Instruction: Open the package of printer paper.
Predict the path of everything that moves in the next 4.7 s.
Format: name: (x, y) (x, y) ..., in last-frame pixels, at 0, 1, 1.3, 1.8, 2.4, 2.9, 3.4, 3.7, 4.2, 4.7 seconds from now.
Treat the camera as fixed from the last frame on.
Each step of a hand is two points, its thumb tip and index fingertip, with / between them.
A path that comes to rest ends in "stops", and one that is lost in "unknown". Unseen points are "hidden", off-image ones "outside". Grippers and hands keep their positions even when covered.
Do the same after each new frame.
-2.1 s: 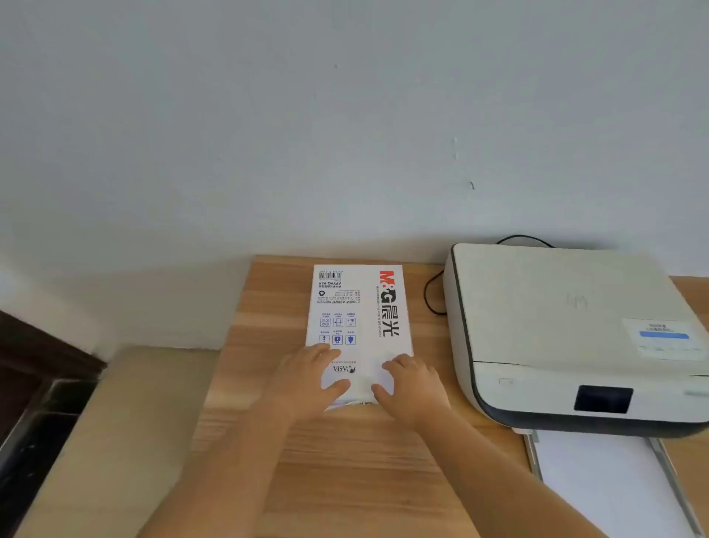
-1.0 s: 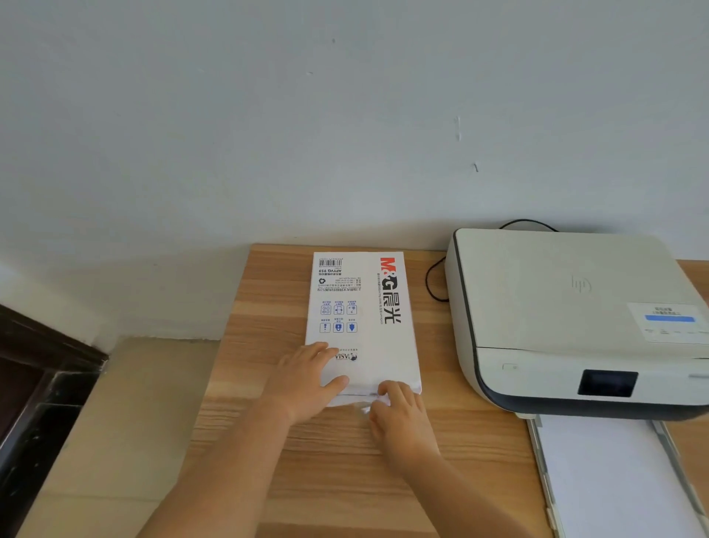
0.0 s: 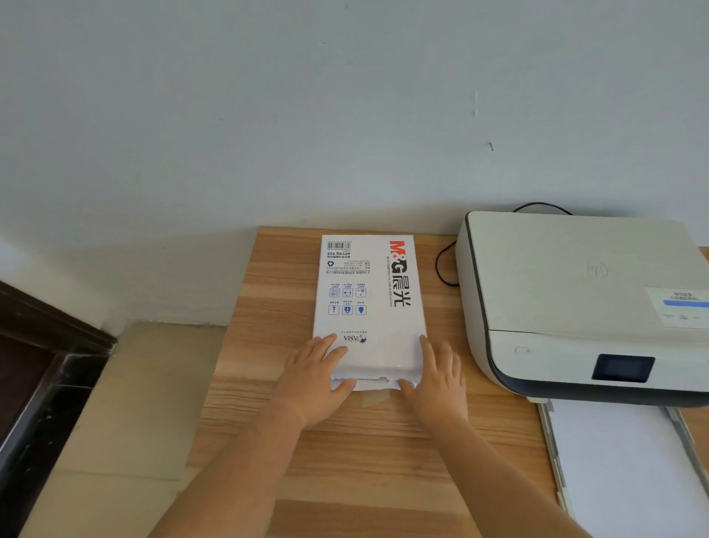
left hand: (353, 375)/(345, 342) (357, 385)/(351, 346) (345, 387)/(339, 349) (340, 383)/(337, 354) (340, 383)/(338, 371) (348, 361)/(348, 346) (337, 374)/(339, 372) (334, 368)/(337, 368) (332, 381)/(333, 388) (333, 398)/(335, 401)
right hand: (402, 379)/(424, 337) (431, 392)/(433, 354) (436, 411)/(427, 366) (418, 381)/(428, 352) (417, 372)/(427, 354) (423, 387)/(430, 361) (424, 389)/(432, 362) (426, 392)/(433, 362) (428, 389)/(440, 360) (422, 408)/(438, 375)

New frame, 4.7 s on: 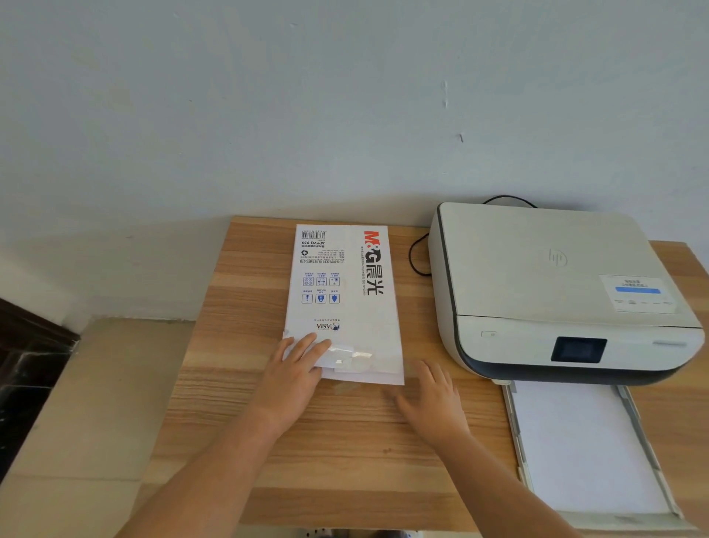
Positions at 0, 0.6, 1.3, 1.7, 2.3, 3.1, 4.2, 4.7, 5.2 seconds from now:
stack of white paper sheets: (357, 375) (351, 385) (348, 397) (346, 402) (343, 406) (342, 412) (341, 418) (346, 425) (343, 449)
left hand: (306, 384)/(307, 386) (300, 415)/(308, 412) (311, 393)/(300, 364) (296, 413)/(297, 383) (297, 392)/(283, 374) (288, 390)/(285, 371) (280, 404)/(288, 382) (278, 420)/(282, 394) (268, 461)/(279, 428)
right hand: (393, 391)/(410, 359) (393, 393)/(392, 395) (394, 395)/(395, 394) (397, 410)/(396, 408) (396, 395)/(391, 393) (400, 387)/(394, 388) (406, 413)/(396, 394) (414, 431)/(401, 411) (419, 466)/(406, 445)

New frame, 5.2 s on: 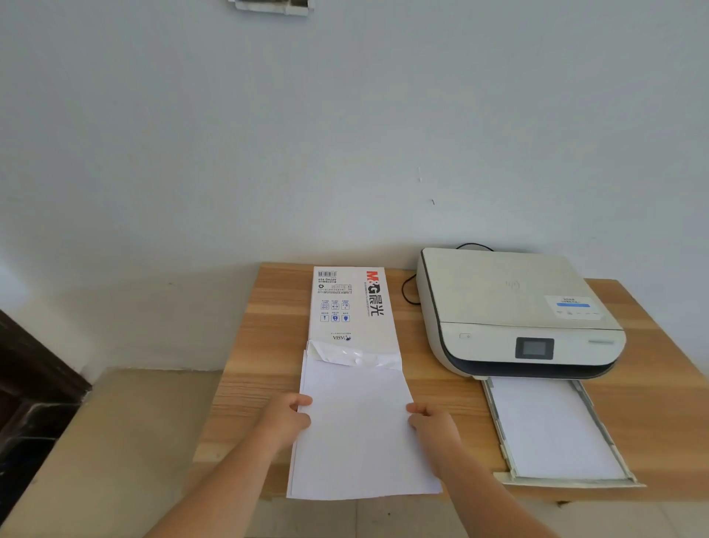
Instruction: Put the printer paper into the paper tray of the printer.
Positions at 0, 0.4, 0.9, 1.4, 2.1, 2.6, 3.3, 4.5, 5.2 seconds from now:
stack of white paper sheets: (359, 422) (356, 435) (372, 417) (418, 403) (516, 413) (594, 416) (619, 438) (603, 475) (589, 479)
left hand: (305, 420)/(311, 400) (299, 435)/(307, 410) (309, 412)/(319, 385) (380, 404)/(364, 367) (465, 400)/(451, 362) (549, 408)/(526, 373) (581, 443)/(551, 404) (569, 486)/(543, 453) (549, 499)/(531, 471)
right hand: (418, 422)/(407, 410) (420, 423)/(410, 429) (443, 422)/(430, 400) (462, 416)/(476, 377) (572, 430)/(584, 393) (648, 424)/(645, 390) (678, 436)/(660, 414) (660, 482)/(647, 460) (640, 486)/(626, 467)

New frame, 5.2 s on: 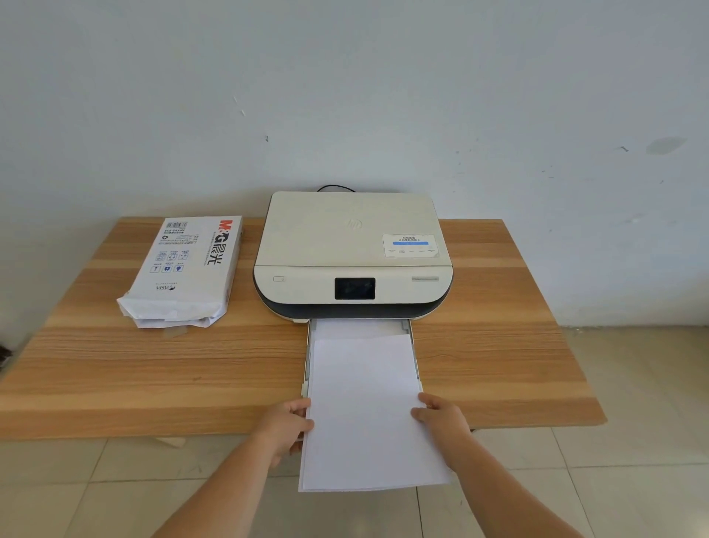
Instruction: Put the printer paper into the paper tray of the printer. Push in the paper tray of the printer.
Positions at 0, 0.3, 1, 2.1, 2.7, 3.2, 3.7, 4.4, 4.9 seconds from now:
stack of white paper sheets: (368, 409) (367, 406) (367, 410) (366, 406) (364, 404) (365, 394) (363, 377) (361, 359) (360, 362)
left hand: (310, 429)/(312, 405) (310, 426)/(312, 401) (308, 425)/(316, 403) (307, 422)/(314, 395) (305, 411)/(314, 389) (313, 399)/(317, 380) (314, 378)/(315, 360) (316, 356)/(316, 334) (318, 377)/(326, 353)
right hand: (415, 414)/(419, 398) (415, 410)/(418, 396) (414, 410)/(413, 393) (419, 406)/(410, 386) (415, 408)/(407, 389) (405, 382)/(404, 362) (412, 370)/(410, 356) (414, 361)/(407, 355) (408, 375)/(405, 362)

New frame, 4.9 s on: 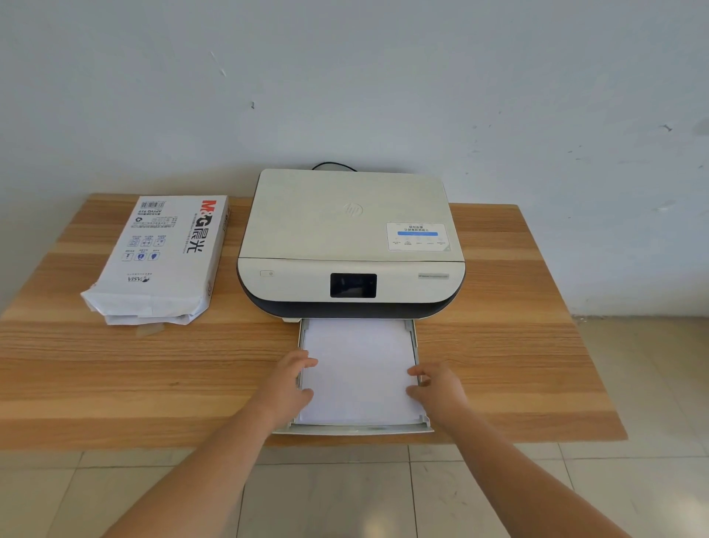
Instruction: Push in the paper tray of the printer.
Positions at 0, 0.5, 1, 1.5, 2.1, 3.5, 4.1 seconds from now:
left hand: (309, 389)/(319, 360) (317, 413)/(325, 373) (315, 412)/(333, 366) (315, 415)/(332, 373) (320, 404)/(329, 371) (319, 416)/(330, 374) (319, 416)/(331, 372)
right hand: (411, 386)/(408, 370) (406, 417)/(398, 380) (396, 389)/(385, 362) (398, 399)/(386, 368) (394, 390)/(386, 362) (399, 415)/(386, 373) (396, 410)/(387, 369)

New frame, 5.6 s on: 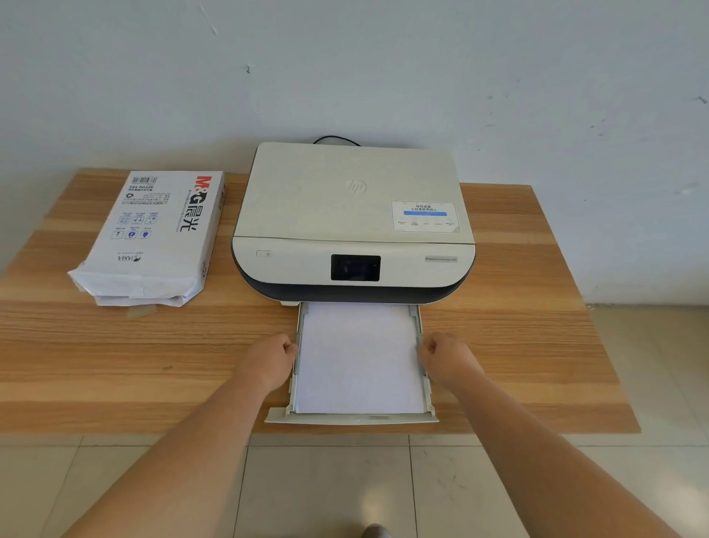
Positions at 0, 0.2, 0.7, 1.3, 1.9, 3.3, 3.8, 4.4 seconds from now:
left hand: (292, 343)/(289, 360) (297, 341)/(293, 357) (296, 340)/(294, 353) (300, 338)/(297, 348) (302, 337)/(300, 343) (300, 338)/(300, 344) (305, 336)/(303, 339) (331, 378)/(322, 337)
right hand: (423, 344)/(427, 357) (425, 339)/(424, 346) (411, 339)/(425, 341) (423, 337)/(422, 342) (420, 339)/(420, 343) (422, 339)/(419, 340) (423, 341)/(420, 339) (392, 378)/(402, 339)

